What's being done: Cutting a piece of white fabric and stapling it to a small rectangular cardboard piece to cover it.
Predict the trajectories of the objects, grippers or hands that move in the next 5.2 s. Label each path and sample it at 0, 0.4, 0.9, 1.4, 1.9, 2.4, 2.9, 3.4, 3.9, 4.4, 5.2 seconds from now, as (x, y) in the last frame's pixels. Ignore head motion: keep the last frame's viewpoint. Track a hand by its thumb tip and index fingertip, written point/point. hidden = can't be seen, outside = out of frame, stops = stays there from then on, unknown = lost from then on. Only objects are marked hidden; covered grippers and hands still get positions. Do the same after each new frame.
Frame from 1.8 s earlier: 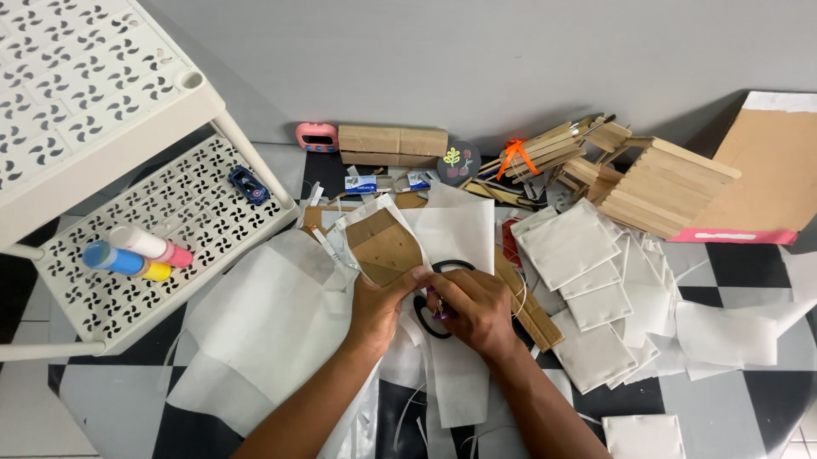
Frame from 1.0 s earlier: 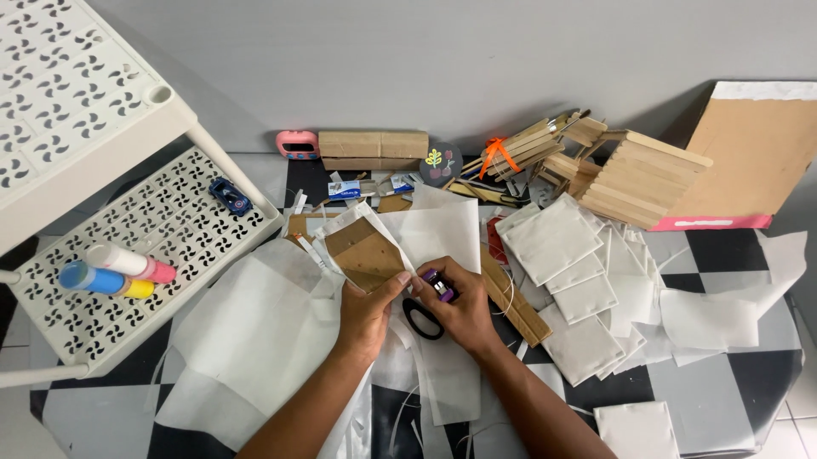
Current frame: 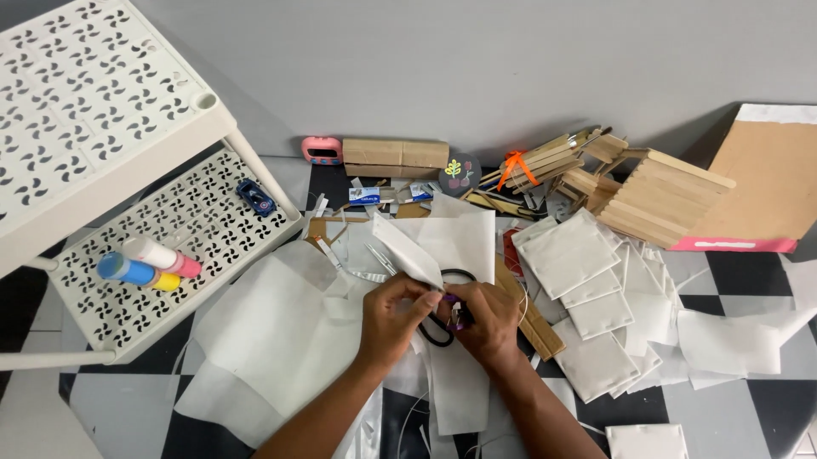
small purple stapler: (454, 310) (441, 315) (458, 302) (462, 293) (461, 292) (458, 291) (439, 291) (434, 291) (432, 295) stops
left hand: (442, 294)/(432, 301) (431, 287)/(426, 286) (427, 285)/(425, 282) (432, 287)/(430, 282) (430, 286)/(428, 276) (427, 287)/(419, 269) (423, 283)/(415, 266) (428, 281)/(422, 263) (426, 282)/(423, 269) stops
right hand: (443, 289)/(443, 291) (438, 301)/(431, 299) (430, 294)/(436, 287) (435, 289)/(439, 290) (436, 289)/(438, 290) (433, 292)/(441, 276) (435, 302)/(434, 281) (430, 301)/(435, 282) (425, 304)/(431, 291) (421, 299)/(431, 297) (418, 300)/(429, 307)

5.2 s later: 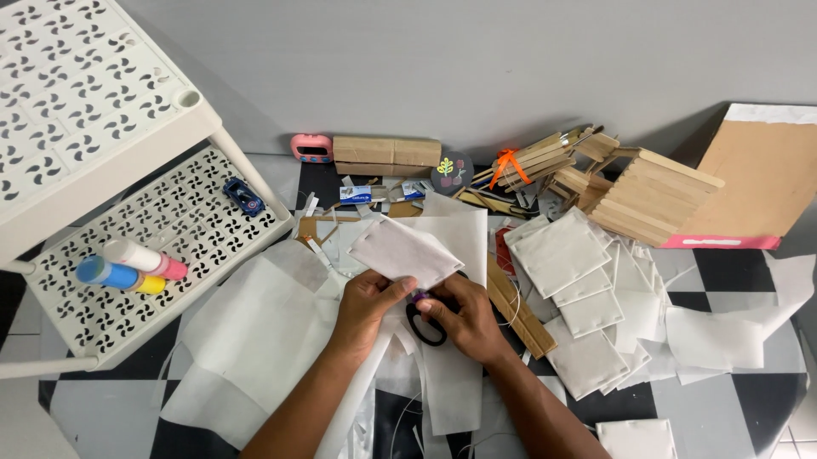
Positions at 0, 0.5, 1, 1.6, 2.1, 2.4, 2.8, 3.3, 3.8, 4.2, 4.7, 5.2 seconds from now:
cardboard rectangle covered in white fabric: (406, 252) (406, 252) (406, 251) (406, 251) (392, 241) (404, 247) (416, 239) (434, 251) (437, 251) (435, 261) (435, 261) (423, 263)
small purple stapler: (421, 297) (418, 297) (416, 297) (416, 297) (443, 280) (470, 272) (477, 269) (480, 272) (488, 268) (488, 273) (487, 278) (483, 281)
left hand: (420, 279)/(415, 275) (415, 278)/(409, 274) (415, 277)/(409, 276) (415, 279)/(408, 274) (400, 264)/(392, 255) (407, 273)/(402, 257) (406, 276)/(396, 247) (403, 271)/(400, 250) (405, 273)/(405, 257) (403, 273)/(402, 266) (404, 274)/(410, 268) (414, 280)/(416, 264)
right hand: (412, 302)/(423, 309) (408, 305)/(421, 311) (406, 306)/(419, 312) (405, 307)/(419, 310) (439, 293)/(438, 266) (450, 276)/(461, 262) (454, 267)/(464, 259) (451, 269)/(467, 258) (459, 260)/(477, 254) (454, 269)/(476, 260) (453, 270)/(477, 261) (443, 278)/(467, 267)

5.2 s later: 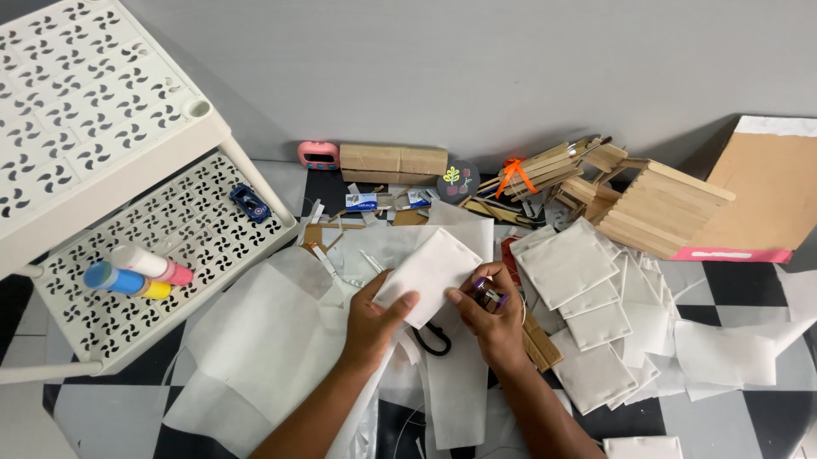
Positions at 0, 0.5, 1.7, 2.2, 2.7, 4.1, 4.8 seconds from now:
cardboard rectangle covered in white fabric: (428, 275) (425, 268) (423, 267) (424, 270) (428, 298) (436, 278) (429, 277)
small purple stapler: (488, 295) (476, 296) (441, 300) (441, 296) (491, 291) (495, 299) (485, 297)
left hand: (418, 293)/(420, 276) (428, 294)/(421, 282) (427, 294)/(417, 277) (428, 295)/(418, 278) (410, 303)/(383, 254) (436, 303)/(429, 288) (441, 296)/(428, 303)
right hand: (448, 291)/(472, 281) (447, 289)/(467, 283) (438, 302)/(439, 293) (438, 296)/(439, 293) (464, 285)/(477, 274) (456, 287)/(469, 289) (451, 286)/(464, 288)

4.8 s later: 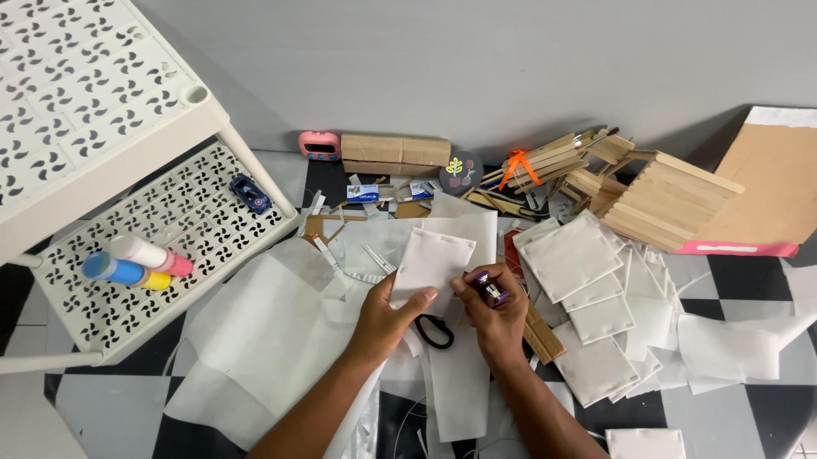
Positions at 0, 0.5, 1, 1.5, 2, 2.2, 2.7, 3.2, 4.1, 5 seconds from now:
cardboard rectangle covered in white fabric: (433, 269) (427, 265) (432, 273) (435, 275) (437, 275) (434, 270) (416, 273) (410, 277) (415, 257) (375, 248)
small purple stapler: (489, 289) (457, 288) (461, 296) (467, 296) (467, 295) (466, 293) (465, 288) (461, 305) (461, 305) (471, 336)
left hand: (444, 289)/(432, 295) (436, 287)/(427, 288) (434, 294)/(431, 290) (437, 296)/(436, 292) (436, 296)/(433, 298) (432, 295)/(435, 279) (391, 277)/(398, 266) (374, 276)/(395, 267) (376, 301)/(391, 257) (370, 266)/(353, 253)
right hand: (454, 279)/(468, 280) (448, 290)/(445, 277) (452, 301)/(459, 284) (452, 301)/(463, 289) (452, 299)/(462, 293) (452, 300)/(462, 292) (438, 305)/(465, 254) (448, 321)/(460, 305) (462, 288)/(467, 275) (425, 325)/(429, 279)

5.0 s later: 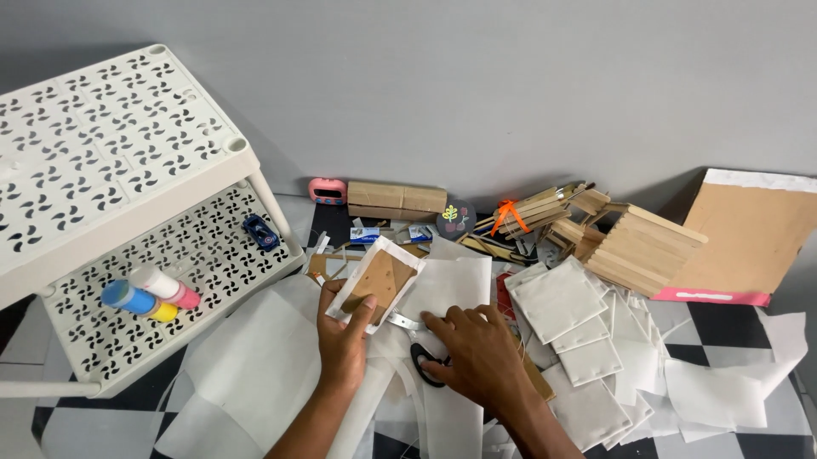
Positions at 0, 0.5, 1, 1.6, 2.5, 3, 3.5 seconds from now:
cardboard rectangle covered in white fabric: (377, 283) (338, 258) (351, 297) (379, 312) (387, 312) stops
small purple stapler: (466, 369) (471, 387) stops
black-handled scissors: (419, 331) (440, 295) (468, 299) (479, 319) stops
left hand: (372, 299)/(355, 288) (333, 278)/(314, 268) (344, 309)/(323, 282) (374, 326)/(356, 309) (378, 329)/(360, 312) stops
right hand: (421, 361)/(426, 316) (452, 321)/(439, 293) (466, 349)/(464, 295) (474, 382)/(478, 307) (478, 360)/(488, 303) (479, 352)/(487, 307) (477, 349)/(485, 310)

